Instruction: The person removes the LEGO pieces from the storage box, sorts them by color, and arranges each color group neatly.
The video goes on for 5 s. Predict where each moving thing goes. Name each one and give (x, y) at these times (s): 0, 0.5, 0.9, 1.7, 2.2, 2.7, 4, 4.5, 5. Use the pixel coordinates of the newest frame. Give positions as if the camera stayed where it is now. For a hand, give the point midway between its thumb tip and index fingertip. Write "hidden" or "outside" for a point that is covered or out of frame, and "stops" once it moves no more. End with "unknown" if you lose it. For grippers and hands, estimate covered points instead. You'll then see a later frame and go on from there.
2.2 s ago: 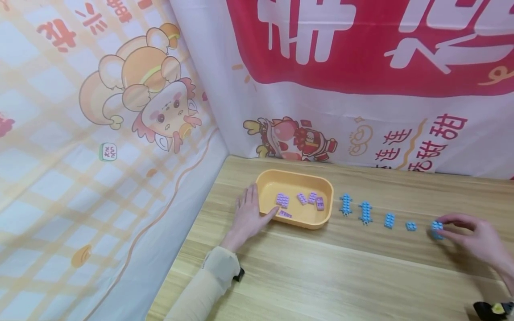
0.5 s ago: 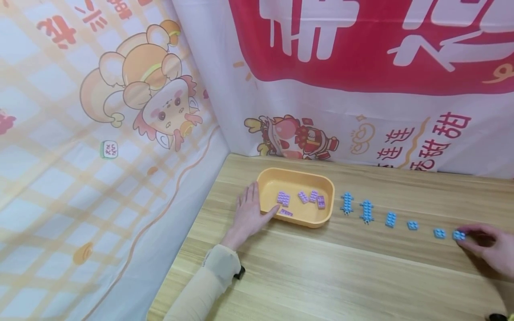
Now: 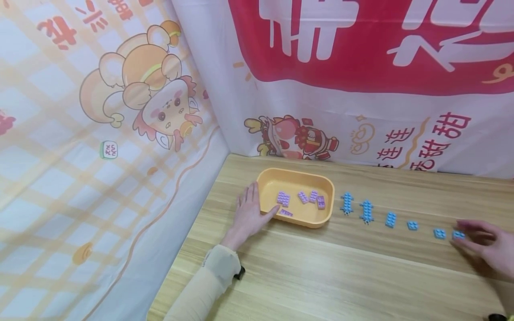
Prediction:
right hand: (446, 228) (434, 214) (416, 210) (376, 204) (354, 202) (327, 198) (294, 200) (288, 202) (282, 202)

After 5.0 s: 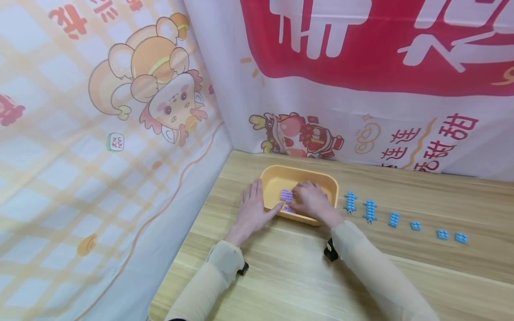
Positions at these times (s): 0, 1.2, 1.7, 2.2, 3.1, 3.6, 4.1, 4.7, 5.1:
purple LEGO brick: (289, 197) (308, 197) (320, 199) (340, 206) (354, 231) (352, 237) stops
right hand: (286, 199) (304, 200) (317, 201) (336, 207) (349, 233) (348, 238) (347, 239) (346, 218) (334, 203)

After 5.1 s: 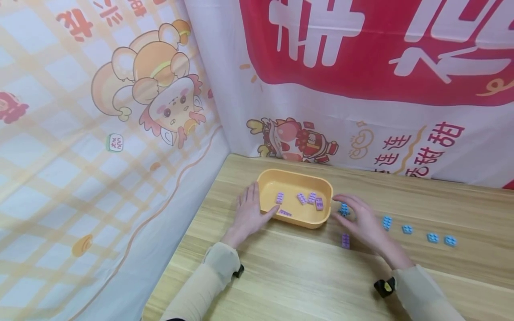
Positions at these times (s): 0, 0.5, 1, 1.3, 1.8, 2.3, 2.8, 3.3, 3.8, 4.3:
right hand: (329, 206) (304, 198) (288, 198) (287, 200) (283, 199) (279, 200) (280, 201) (271, 203) (273, 205) (274, 200)

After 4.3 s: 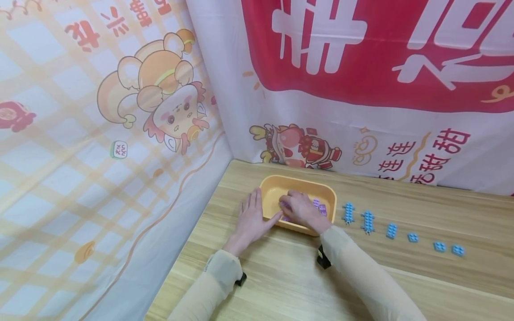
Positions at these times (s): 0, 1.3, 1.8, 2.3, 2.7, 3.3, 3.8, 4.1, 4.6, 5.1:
purple LEGO brick: hidden (309, 206) (317, 208) (329, 212) (343, 220) (369, 242) (373, 253) (372, 256) stops
right hand: (277, 205) (305, 207) (311, 209) (322, 213) (336, 220) (359, 243) (363, 254) (363, 256) (361, 257) (361, 243)

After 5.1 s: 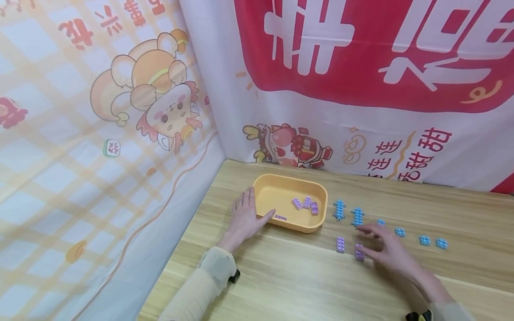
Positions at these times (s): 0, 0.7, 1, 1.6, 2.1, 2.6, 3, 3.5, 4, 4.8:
purple LEGO brick: (296, 204) (296, 204) (296, 204) (296, 204) (296, 204) (296, 204) (296, 203) (298, 204) (297, 205) (319, 204)
right hand: (351, 239) (331, 204) (320, 201) (302, 200) (298, 201) (292, 202) (290, 203) (293, 204) (293, 206) (313, 205)

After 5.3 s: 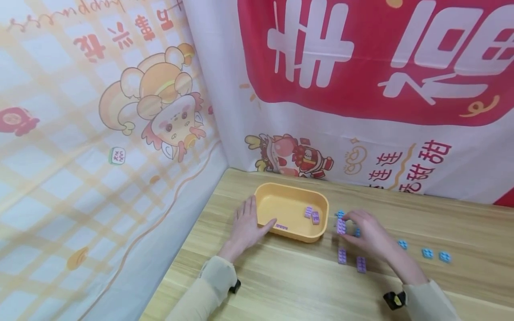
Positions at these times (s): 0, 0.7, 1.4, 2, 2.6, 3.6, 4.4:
purple LEGO brick: (341, 226) (371, 255) (392, 273) (389, 273) stops
right hand: (336, 227) (365, 257) (386, 272) (383, 272) (383, 271) (368, 243) (332, 207)

